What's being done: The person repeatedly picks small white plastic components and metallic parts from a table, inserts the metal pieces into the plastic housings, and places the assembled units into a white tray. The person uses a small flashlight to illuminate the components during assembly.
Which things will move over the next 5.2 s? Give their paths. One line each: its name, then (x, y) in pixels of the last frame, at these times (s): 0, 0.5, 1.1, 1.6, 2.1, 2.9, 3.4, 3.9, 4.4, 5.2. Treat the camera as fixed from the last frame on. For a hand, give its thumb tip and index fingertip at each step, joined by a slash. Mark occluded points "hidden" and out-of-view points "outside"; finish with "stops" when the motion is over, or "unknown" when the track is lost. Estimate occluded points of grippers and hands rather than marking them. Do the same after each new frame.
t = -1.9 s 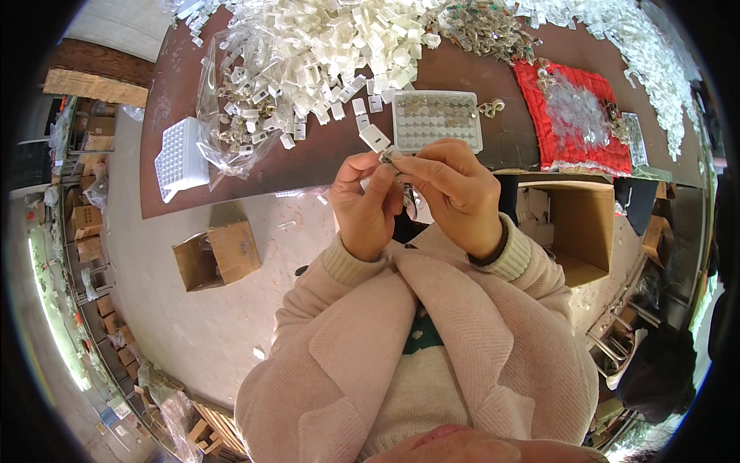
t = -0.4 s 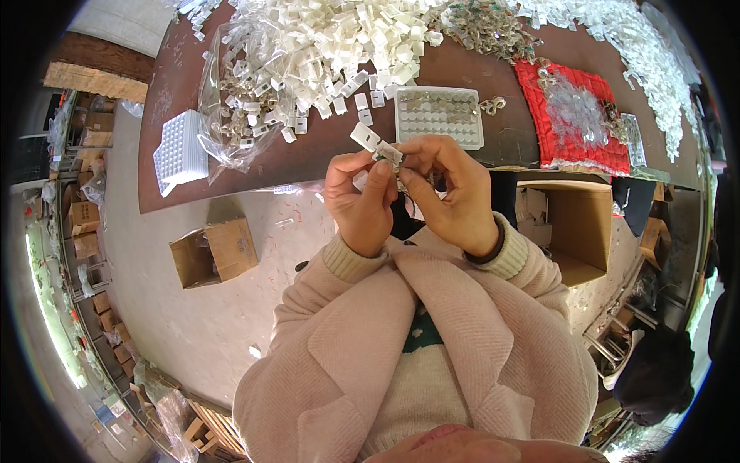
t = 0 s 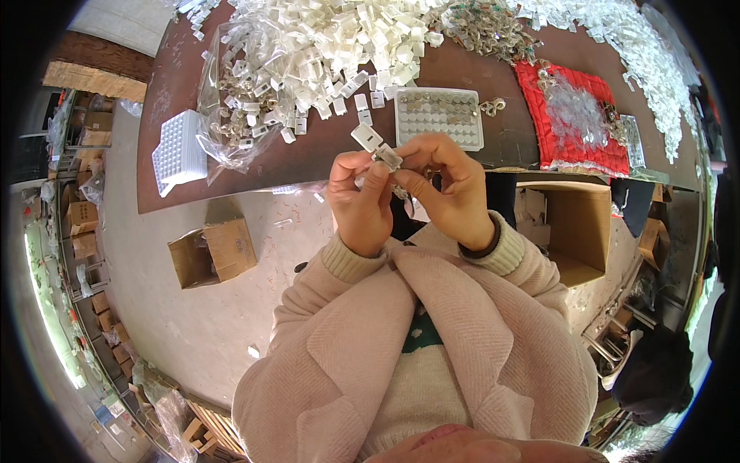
white hinged plastic housing: (377, 147) (387, 148) (397, 145) (404, 144) (408, 148) (405, 149) (413, 158) (399, 162) (402, 168) (426, 172)
metal keychain clasp with LED insert: (400, 189) (407, 190) (411, 191) (411, 193) (409, 198) (406, 203) (419, 203) (402, 207) (413, 208) (431, 201)
left hand: (376, 166)/(367, 158) (381, 162)/(381, 154) (387, 160)/(387, 150) (394, 166)/(396, 152) (396, 160)/(400, 151) (391, 165)/(396, 156) (396, 166)/(404, 158) (377, 158)/(396, 149) (381, 160)/(395, 160) (412, 169)/(419, 157)
right hand: (401, 176)/(402, 155) (460, 132)/(456, 119) (457, 124)/(454, 115) (426, 163)/(420, 149) (457, 142)/(452, 129) (419, 169)/(416, 153) (419, 144)/(414, 137) (414, 173)/(406, 165) (476, 170)/(476, 151) (526, 152)/(528, 147)

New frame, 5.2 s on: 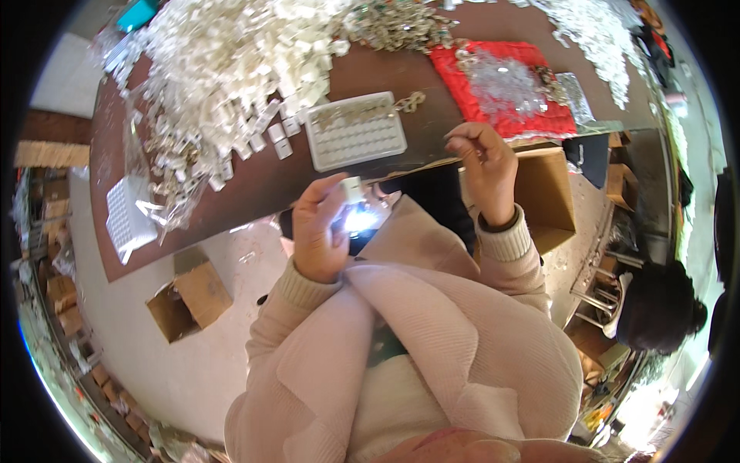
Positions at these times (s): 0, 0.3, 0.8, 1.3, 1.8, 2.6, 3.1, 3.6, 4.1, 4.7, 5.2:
white hinged plastic housing: (351, 189) (350, 193) (349, 197) (325, 195) (325, 195) hidden hidden hidden hidden hidden hidden
metal keychain clasp with LED insert: (363, 216) (358, 220) (362, 219) (346, 227) hidden hidden hidden hidden hidden hidden hidden
white hinged plastic housing: (280, 141) (280, 141) (280, 141) (280, 141) (280, 141) (281, 144) (276, 154) (302, 182) (296, 183) stops
metal keychain clasp with LED insert: (409, 103) (409, 103) (409, 103) (408, 104) (374, 171) (351, 170) (354, 172) (328, 192) (325, 201) (327, 207) (326, 210)
left hand: (336, 190)/(341, 175) (339, 201)/(339, 182) (338, 205)/(336, 188) (311, 185)/(329, 171) (351, 190)/(346, 173) (269, 149)/(280, 131) (272, 166)/(267, 150) (319, 202)/(301, 187) (312, 201)/(291, 191) (310, 198)/(291, 190) (303, 199)/(288, 193)
right hand: (454, 141)/(455, 135) (369, 190)/(369, 180) (369, 192)/(365, 184) (415, 104)/(401, 87) (378, 174)/(370, 156) (359, 176)/(348, 165) (361, 180)/(350, 170) (338, 193)/(328, 180) (333, 199)/(317, 184) (331, 200)/(329, 182) (335, 192)/(335, 179)

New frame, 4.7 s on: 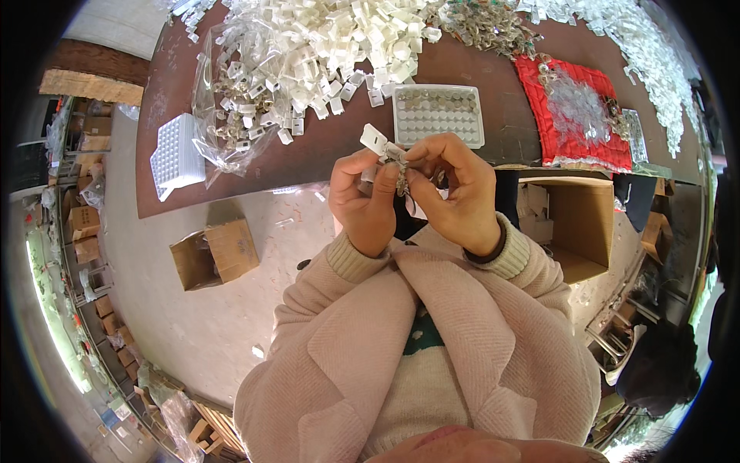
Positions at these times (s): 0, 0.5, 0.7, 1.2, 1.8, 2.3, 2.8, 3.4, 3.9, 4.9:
white hinged plastic housing: (383, 145) (380, 147) (374, 144) (386, 146) (380, 143) (378, 141) (375, 138) (378, 138) (374, 136) (370, 136)
metal keychain clasp with LED insert: (404, 182) (402, 184) (402, 191) (405, 187) (397, 181) (393, 180) (391, 179) (393, 185) (387, 178) (383, 183)
left hand: (389, 169)/(371, 157) (382, 169)/(367, 159) (374, 168)/(364, 158) (379, 163)/(376, 155) (374, 160)/(370, 152) (373, 159)/(369, 150) (371, 156)/(369, 145) (376, 156)/(374, 145) (365, 149)/(369, 142) (367, 151)/(368, 143)
right hand: (410, 176)/(412, 158) (416, 169)/(421, 155) (404, 174)/(400, 152) (453, 130)/(449, 115) (430, 107)/(424, 98) (420, 107)/(413, 97) (407, 120)/(407, 112) (396, 149)/(388, 135) (409, 106)/(405, 94) (389, 139)/(383, 133)

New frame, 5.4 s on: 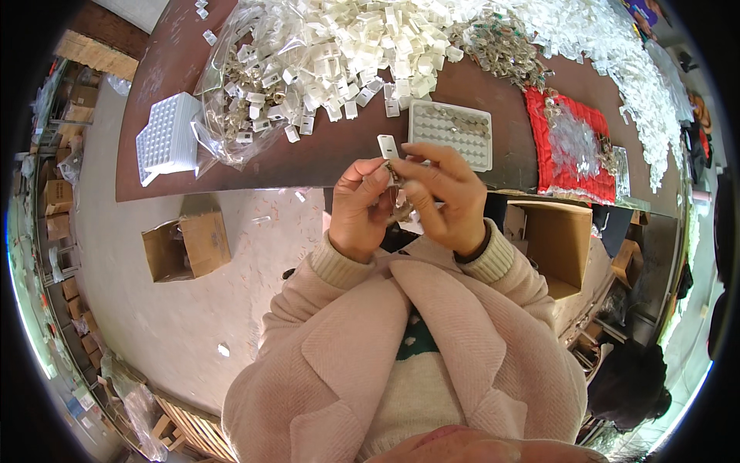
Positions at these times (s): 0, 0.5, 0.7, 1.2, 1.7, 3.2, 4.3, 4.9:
white hinged plastic housing: (391, 156) (399, 176) (397, 176) (399, 175) (409, 179) (389, 153) hidden hidden
metal keychain clasp with LED insert: (401, 210) (410, 219) (407, 220) (403, 219) (416, 221) (389, 185) hidden hidden
left hand: (379, 172)/(381, 162) (380, 173)/(390, 164) (380, 169)/(391, 162) (381, 176)/(390, 167) (395, 173)/(401, 164) (384, 163)/(380, 149) (340, 121)/(330, 102) (391, 178)/(389, 160)
right hand: (411, 173)/(406, 154) (408, 188)/(406, 169) (412, 187)/(406, 176) (428, 205)/(427, 176) (547, 181)/(551, 176) (451, 186)/(450, 173) (444, 186)/(445, 172) (413, 178)/(416, 158)

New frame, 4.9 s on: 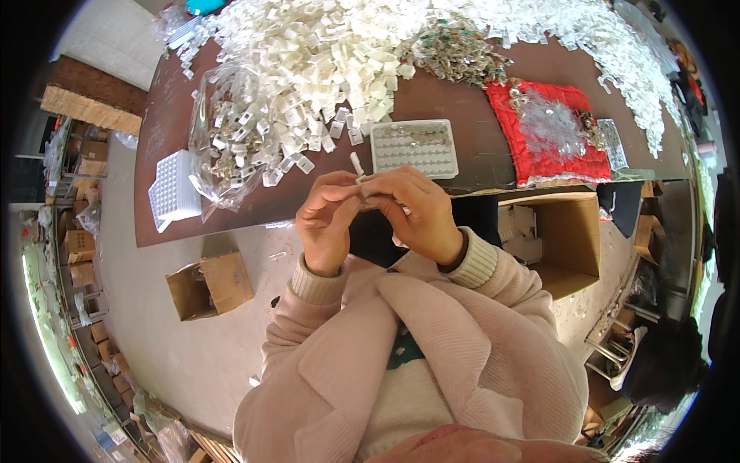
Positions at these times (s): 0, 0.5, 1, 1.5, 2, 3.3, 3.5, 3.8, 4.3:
white hinged plastic housing: (360, 170) (358, 187) (362, 193) (352, 197) (370, 177) (368, 216) (366, 217) (367, 210) (369, 207)
metal keychain clasp with LED insert: hidden hidden hidden hidden (480, 118) (410, 223) (412, 224) (409, 218) (405, 220)
pile of metal keychain clasps: (458, 53) (450, 50) (450, 69) (449, 76) stops
left hand: (358, 201)/(350, 185) (357, 201)/(358, 184) (360, 206)/(361, 190) (351, 211)/(353, 193) (374, 190)/(374, 176) (381, 229)/(365, 211) (380, 229)/(363, 214) (373, 224)/(362, 210) (375, 222)/(363, 208)
right hand: (373, 197)/(367, 179) (468, 69)/(475, 38) (439, 102)/(440, 75) (498, 57)/(503, 54) (486, 126)/(484, 111) (401, 228)/(399, 212) (403, 228)/(403, 211) (405, 218)/(403, 206) (398, 216)/(393, 206)

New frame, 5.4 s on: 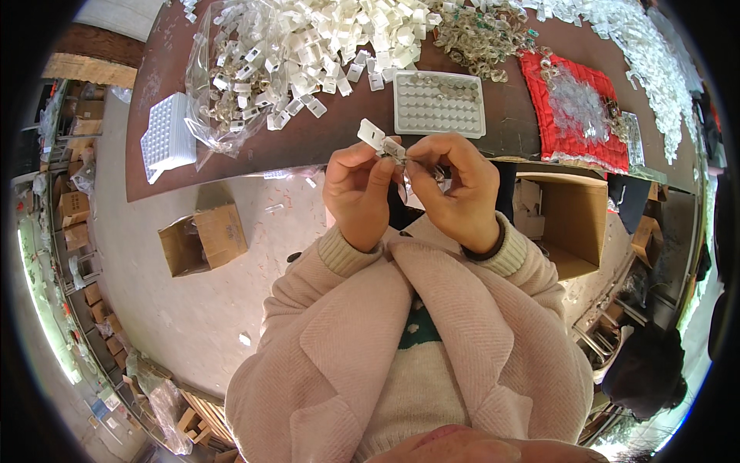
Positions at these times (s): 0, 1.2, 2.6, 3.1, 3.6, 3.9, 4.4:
white hinged plastic housing: (382, 140) (373, 125) (383, 114) (388, 124) (392, 126) (383, 123) (376, 120)
metal keychain clasp with LED insert: (419, 169) (395, 168) (400, 163) (399, 176) (402, 183) (396, 171) (391, 169)
left hand: (386, 164)/(369, 148) (365, 141)/(363, 128) (374, 137)/(374, 123) (377, 145)/(379, 131) (378, 144)/(384, 134) (371, 136)/(377, 128) (364, 133)/(369, 126)
right hand: (411, 165)/(414, 152) (444, 99)/(445, 90) (411, 143)/(397, 120) (409, 146)/(401, 130) (408, 141)/(396, 121) (411, 115)/(399, 96) (409, 107)/(403, 97)

